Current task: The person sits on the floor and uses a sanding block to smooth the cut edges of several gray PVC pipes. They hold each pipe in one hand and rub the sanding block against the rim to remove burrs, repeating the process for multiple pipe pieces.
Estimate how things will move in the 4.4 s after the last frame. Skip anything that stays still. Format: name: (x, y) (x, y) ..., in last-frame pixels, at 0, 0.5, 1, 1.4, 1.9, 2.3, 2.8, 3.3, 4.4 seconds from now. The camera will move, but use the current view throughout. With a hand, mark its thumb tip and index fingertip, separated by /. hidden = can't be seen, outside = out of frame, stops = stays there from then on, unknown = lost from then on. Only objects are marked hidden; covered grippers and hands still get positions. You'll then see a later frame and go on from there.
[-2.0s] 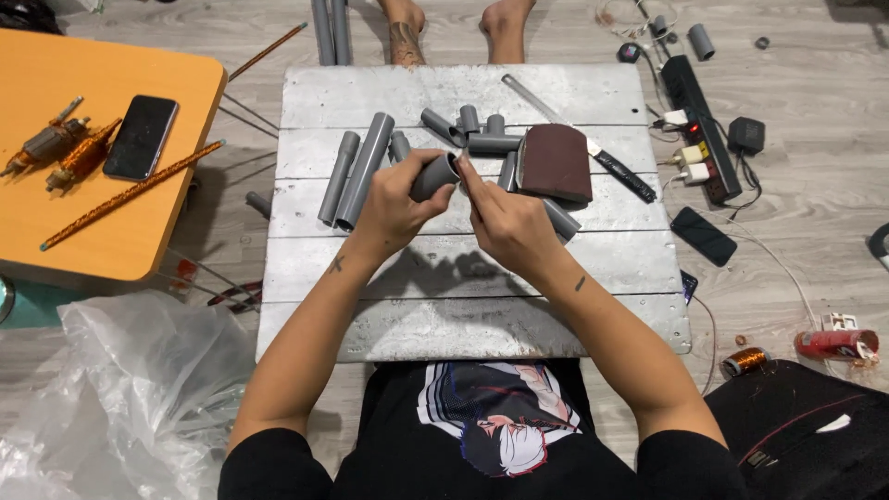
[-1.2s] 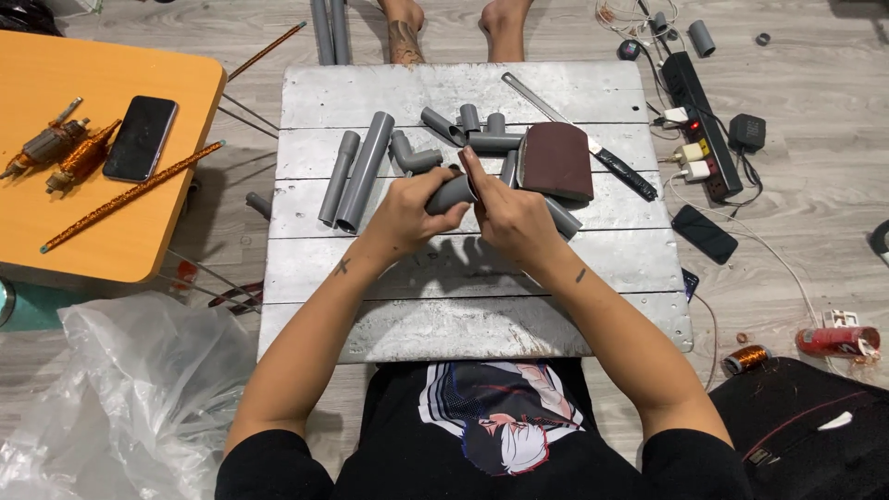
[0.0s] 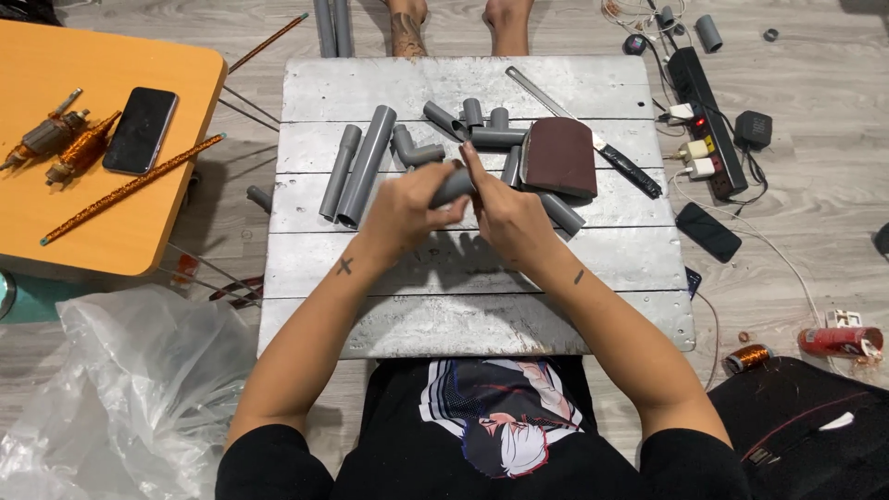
short gray PVC pipe piece: (451, 186) (447, 174) (442, 168) (451, 183) (459, 188) (458, 184) (451, 177) stops
left hand: (471, 202)/(454, 170) (470, 191)/(450, 156) (463, 183)/(446, 151) (470, 205)/(450, 167) (479, 201)/(462, 164) (476, 199)/(460, 163) (469, 187)/(453, 157) (467, 189)/(450, 155) (470, 186)/(453, 170)
right hand: (478, 189)/(461, 143) (477, 192)/(463, 139) (472, 192)/(459, 139) (477, 187)/(463, 134) (486, 195)/(470, 131) (484, 181)/(462, 130) (485, 185)/(467, 140) (478, 188)/(464, 179) (476, 198)/(463, 144)

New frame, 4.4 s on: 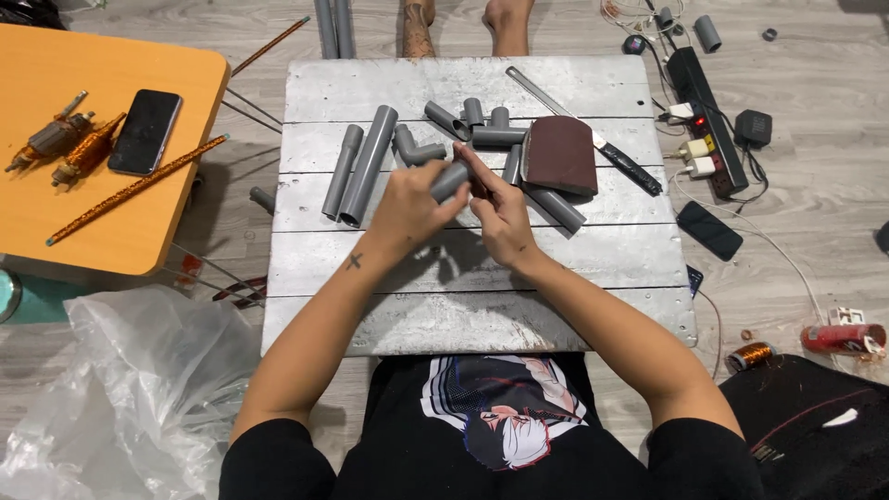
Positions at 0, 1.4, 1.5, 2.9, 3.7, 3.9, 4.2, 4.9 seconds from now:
short gray PVC pipe piece: (447, 181) (460, 179) (448, 165) (459, 196) (453, 181) stops
small folded maroon sandpaper strip: (469, 169) (477, 156) (471, 153) (471, 169) (521, 182) (503, 164) (527, 174) (502, 180)
left hand: (469, 187)/(451, 171) (476, 189)/(460, 161) (466, 175)/(451, 149) (482, 209)/(468, 181) (472, 196)/(465, 166) (472, 196)/(464, 163) (471, 184)/(464, 153) (471, 185)/(468, 153)
right hand: (474, 197)/(460, 145) (479, 193)/(469, 136) (477, 201)/(465, 143) (493, 180)/(456, 157) (530, 178)/(525, 160) (519, 157)/(519, 144) (531, 165)/(525, 158) (484, 167)/(482, 169)

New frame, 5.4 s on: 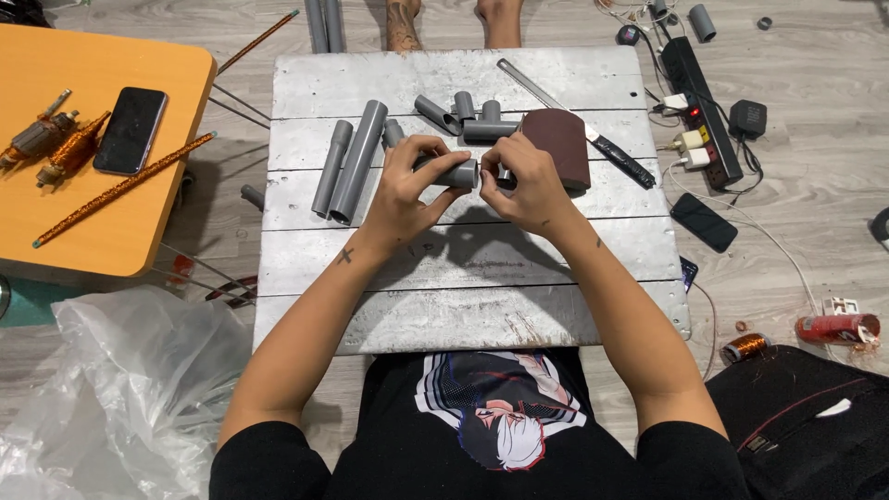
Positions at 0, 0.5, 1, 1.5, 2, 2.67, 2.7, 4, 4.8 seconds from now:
short gray PVC pipe piece: (450, 172) (446, 166) (438, 157) (436, 175) (439, 168) (422, 154) (411, 148) (411, 147) (435, 167)
small folded maroon sandpaper strip: (504, 181) (504, 178) (521, 166) (492, 189) (516, 219) (510, 230) (511, 229) hidden (482, 147)
left hand: (467, 184)/(469, 154) (463, 177)/(461, 145) (454, 165)/(453, 134) (450, 177)/(455, 160) (454, 179)/(454, 149) (423, 145)/(428, 155) (415, 141)/(417, 151) (439, 147)/(415, 115) (458, 170)/(443, 144)
right hand: (481, 169)/(484, 172) (484, 168)/(482, 164) (503, 169)/(494, 154) (481, 201)/(458, 179) (488, 201)/(452, 174) (548, 175)/(448, 150) (549, 174)/(449, 147) (472, 180)/(448, 158) (496, 140)/(490, 102)

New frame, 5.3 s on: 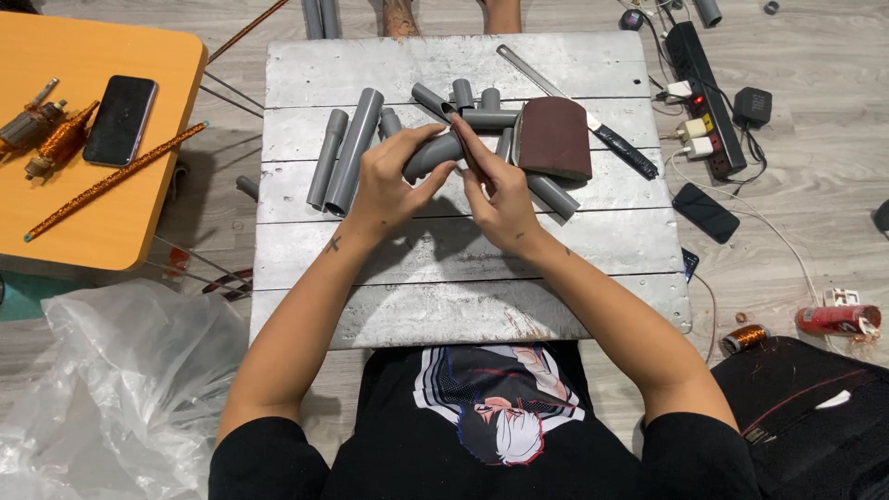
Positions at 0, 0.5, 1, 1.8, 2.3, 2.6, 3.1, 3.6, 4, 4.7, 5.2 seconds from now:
left hand: (456, 158)/(445, 125) (449, 154)/(439, 128) (442, 148)/(430, 120) (455, 171)/(449, 140) (454, 170)/(450, 141) (454, 171)/(448, 141) (458, 172)/(454, 144) (458, 175)/(453, 145) (459, 176)/(453, 146) (461, 176)/(453, 149) (455, 166)/(449, 138)
right hand: (468, 170)/(461, 119) (470, 186)/(455, 124) (456, 180)/(454, 120) (461, 181)/(454, 123) (462, 185)/(455, 131) (461, 185)/(452, 136) (463, 188)/(455, 145) (462, 189)/(451, 139) stops

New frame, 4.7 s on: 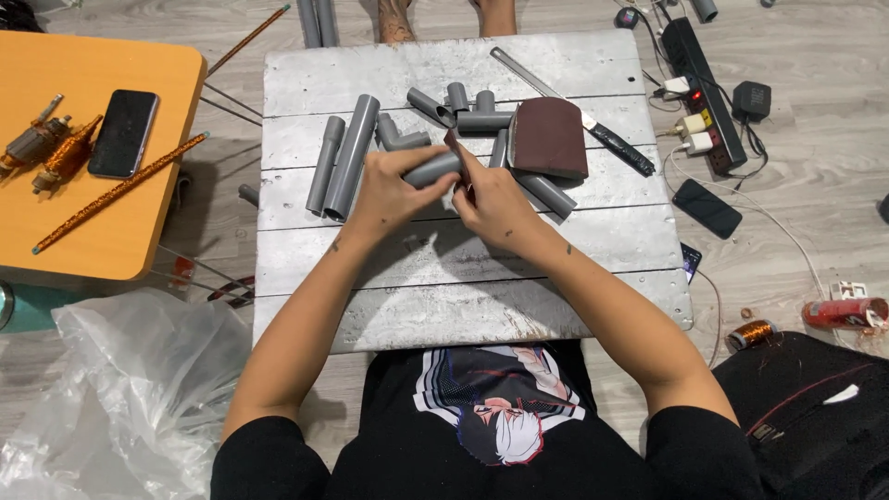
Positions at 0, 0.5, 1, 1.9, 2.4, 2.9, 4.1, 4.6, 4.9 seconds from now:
short gray PVC pipe piece: (432, 169) (425, 159) (432, 164) (433, 171) (419, 157) (421, 151) (431, 155) (450, 170) (448, 171)
small folded maroon sandpaper strip: (458, 158) (458, 160) (460, 154) (457, 152) (455, 149) (453, 149) (501, 133) (509, 190) (476, 172)
left hand: (457, 175)/(450, 148) (452, 165)/(445, 137) (459, 169)/(452, 144) (460, 179)/(454, 148) (446, 165)/(435, 134) (449, 158)/(439, 124) (453, 176)/(447, 136) (467, 192)/(454, 132) (466, 192)/(457, 135)
right hand: (460, 186)/(449, 135) (458, 191)/(447, 136) (463, 185)/(452, 129) (456, 177)/(441, 127) (466, 162)/(450, 119) (462, 179)/(453, 126) (507, 143)/(498, 139) (524, 184)/(553, 158) (491, 157)/(530, 151)

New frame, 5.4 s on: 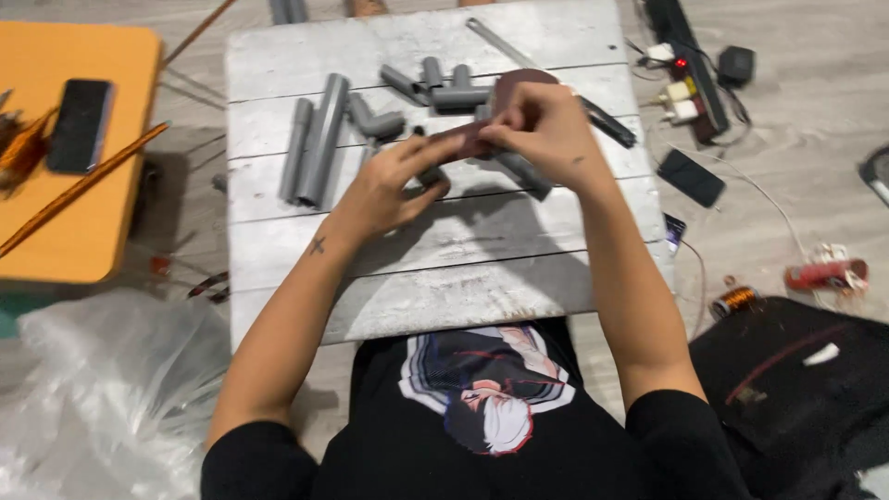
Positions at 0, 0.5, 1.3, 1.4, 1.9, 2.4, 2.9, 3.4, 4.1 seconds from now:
short gray PVC pipe piece: (425, 169) (445, 171) (461, 161) (459, 160) (446, 160) (457, 142) (455, 155) (420, 126) (407, 122)
small folded maroon sandpaper strip: (460, 143) (474, 133) (491, 130) (489, 130) (476, 127) (483, 106) (476, 125) (470, 89) (442, 108)
left hand: (444, 188)/(460, 140) (456, 171)/(477, 146) (469, 163)/(491, 144) (466, 163)/(489, 143) (453, 160)/(477, 140) (457, 146)/(478, 123) (458, 153)/(473, 125) (438, 135)/(398, 81) (433, 124)/(408, 94)
right hand: (487, 134)/(521, 137) (757, 189)/(741, 185) (668, 234)/(674, 210) (666, 235)/(672, 211) (676, 228)/(683, 201) (816, 153)/(779, 182) (520, 129)/(525, 108) (464, 95)/(462, 83) (450, 122)/(427, 84)

